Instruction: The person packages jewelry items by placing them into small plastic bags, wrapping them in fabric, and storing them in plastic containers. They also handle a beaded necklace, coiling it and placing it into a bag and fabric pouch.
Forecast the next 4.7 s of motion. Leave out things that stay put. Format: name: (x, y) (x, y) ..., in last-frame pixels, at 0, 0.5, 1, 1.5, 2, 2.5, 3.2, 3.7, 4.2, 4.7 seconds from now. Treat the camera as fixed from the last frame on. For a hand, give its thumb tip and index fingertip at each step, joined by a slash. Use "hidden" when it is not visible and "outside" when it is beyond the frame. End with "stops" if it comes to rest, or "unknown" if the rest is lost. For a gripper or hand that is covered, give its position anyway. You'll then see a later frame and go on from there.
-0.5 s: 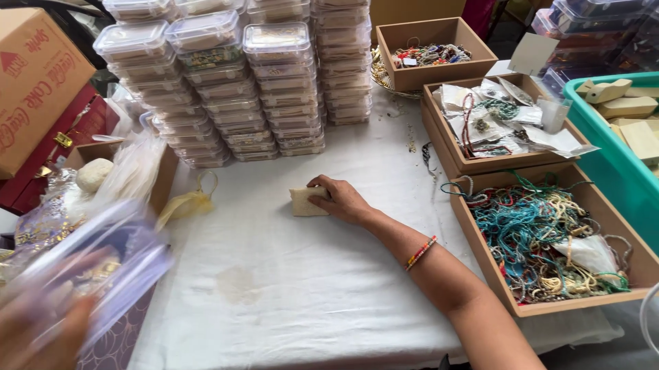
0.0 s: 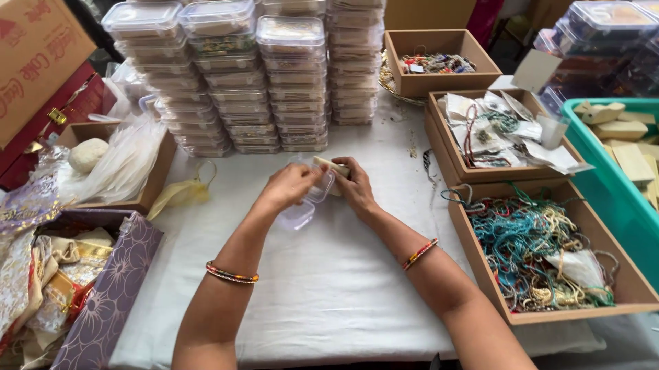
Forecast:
cream fabric pouch: (329, 170) (354, 154) (322, 186) (320, 202) (323, 207) (323, 210) hidden hidden hidden hidden
clear plastic container with hinged lid: (306, 193) (315, 198) (323, 185) (320, 195) (324, 196) (320, 206) (318, 196) (314, 198) (316, 196) (328, 71)
left hand: (324, 169)/(311, 181) (314, 216)/(302, 177) (311, 192)/(301, 164) (319, 189)/(308, 193) (320, 194)/(304, 179) (316, 220)/(306, 194) (309, 219)/(303, 190) (312, 221)/(311, 188) (313, 217)/(312, 186) (287, 179)/(271, 148)
right hand: (332, 169)/(332, 162) (360, 161)/(368, 148) (325, 188)/(327, 179) (328, 197)/(327, 189) (324, 200)/(330, 178) (344, 176)/(337, 181) (324, 215)/(319, 190) (325, 216)/(319, 190) (326, 215)/(321, 190) (335, 107)/(351, 74)

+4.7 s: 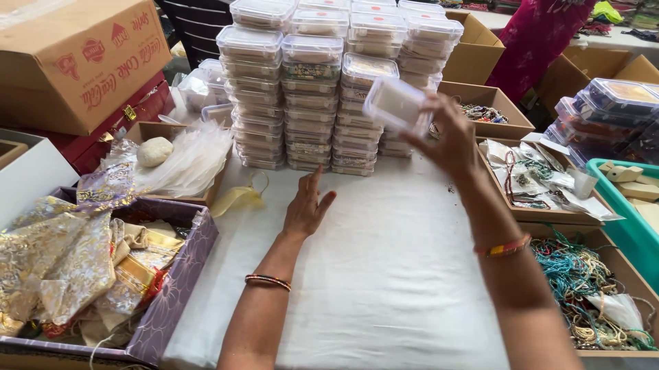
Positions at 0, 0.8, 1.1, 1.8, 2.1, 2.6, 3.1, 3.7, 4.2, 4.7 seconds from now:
clear plastic container with hinged lid: (398, 106) (377, 51) stops
turquoise beaded necklace: (555, 253) (555, 253) (555, 253) (555, 253) (555, 253) (583, 245) (484, 151) (380, 232) (368, 220) (360, 215)
left hand: (336, 195)/(320, 166) (348, 203)/(337, 184) (349, 203)/(339, 188) (348, 213)/(338, 197) (353, 219)/(342, 205) (355, 216)/(344, 202) (341, 207)/(335, 197) (362, 230)/(356, 209) (330, 209)/(315, 188) (327, 208)/(311, 189)
right hand: (398, 137)/(418, 111) (382, 52)/(391, 42) (409, 32)/(409, 43) (581, 210)/(586, 197) (588, 264)/(591, 246) (615, 239)/(615, 233) (514, 122)/(512, 116) (418, 239)/(405, 220) (439, 237)/(434, 230) (457, 250)/(461, 241)

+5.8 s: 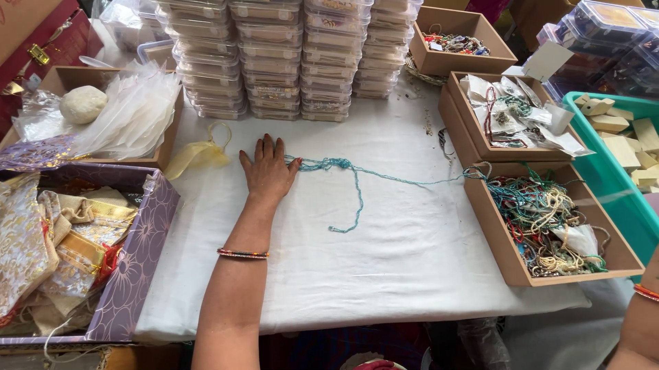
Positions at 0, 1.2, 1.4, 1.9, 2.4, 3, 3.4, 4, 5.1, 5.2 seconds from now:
turquoise beaded necklace: (335, 163) (320, 157) (323, 159) (324, 154) (341, 147) (341, 146) (343, 146) (321, 140) stops
left hand: (298, 160)/(279, 140) (317, 155)/(317, 147) (318, 149)/(318, 143) (313, 151)/(317, 139) (323, 154)/(326, 144) (289, 149)/(289, 141) (309, 147)/(307, 145) (265, 124)/(269, 126) (220, 127)/(219, 115) (217, 129)/(219, 116)
right hand: (586, 136)/(585, 139) (336, 138)/(335, 133) (328, 147)/(325, 143) (325, 153)/(324, 144) (375, 119)/(373, 119) (379, 124)/(385, 114) (328, 162)/(327, 138) (338, 152)/(337, 141) (353, 148)/(354, 135) (354, 149)/(353, 144)

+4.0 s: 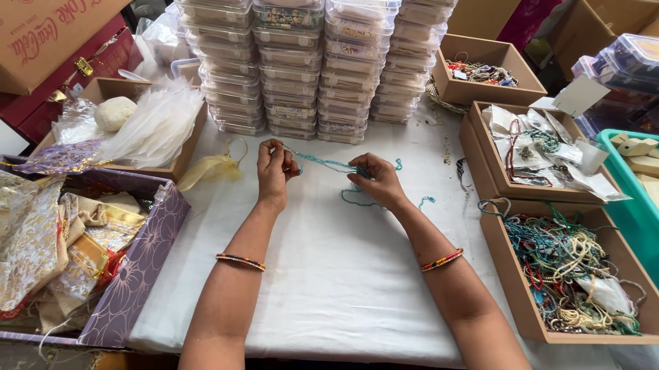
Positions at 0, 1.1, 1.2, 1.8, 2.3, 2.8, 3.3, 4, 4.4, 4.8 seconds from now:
turquoise beaded necklace: (332, 165) (330, 166) (329, 167) (336, 169) (356, 152) (366, 170) (336, 161) (353, 175) (342, 160) (343, 180)
left hand: (280, 144)/(283, 146) (237, 145)/(237, 133) (234, 147)/(237, 134) (246, 153)/(229, 134) (231, 149)/(213, 136) (323, 168)/(330, 156) (226, 141)/(216, 134) (298, 175)/(291, 166) (265, 155)/(263, 154) (339, 175)/(338, 165)
right hand: (350, 177)/(350, 166) (367, 173)/(369, 160) (368, 174)/(369, 168) (374, 175)/(380, 173) (457, 149)/(460, 156) (326, 203)/(335, 155) (392, 166)/(390, 168) (391, 177)/(390, 169) (377, 166)/(375, 158) (346, 185)/(347, 179)

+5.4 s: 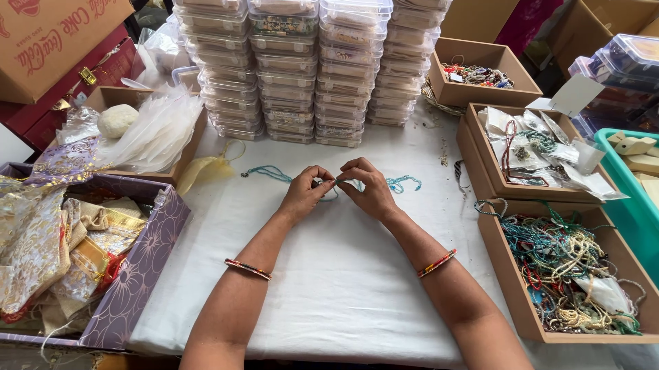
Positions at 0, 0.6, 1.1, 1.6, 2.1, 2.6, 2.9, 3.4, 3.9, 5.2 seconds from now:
turquoise beaded necklace: (333, 184) (331, 184) (331, 187) (335, 185) (333, 184) (337, 191) (338, 186) (352, 180) (325, 172) (342, 182)
left hand: (333, 181)/(332, 181) (322, 176)/(325, 171) (329, 178)/(325, 176) (333, 176)/(329, 179) (326, 172)/(328, 161) (341, 183)/(338, 178) (335, 169)/(334, 182) (336, 192)/(333, 193) (282, 152)/(289, 150) (296, 166)/(283, 162)
right hand: (340, 185)/(340, 176) (338, 189)/(343, 179) (336, 189)/(336, 185) (344, 178)/(341, 179) (369, 160)/(361, 163) (338, 185)/(340, 172) (349, 177)/(351, 172) (381, 154)/(377, 145) (356, 161)/(356, 158) (452, 164)/(452, 148)

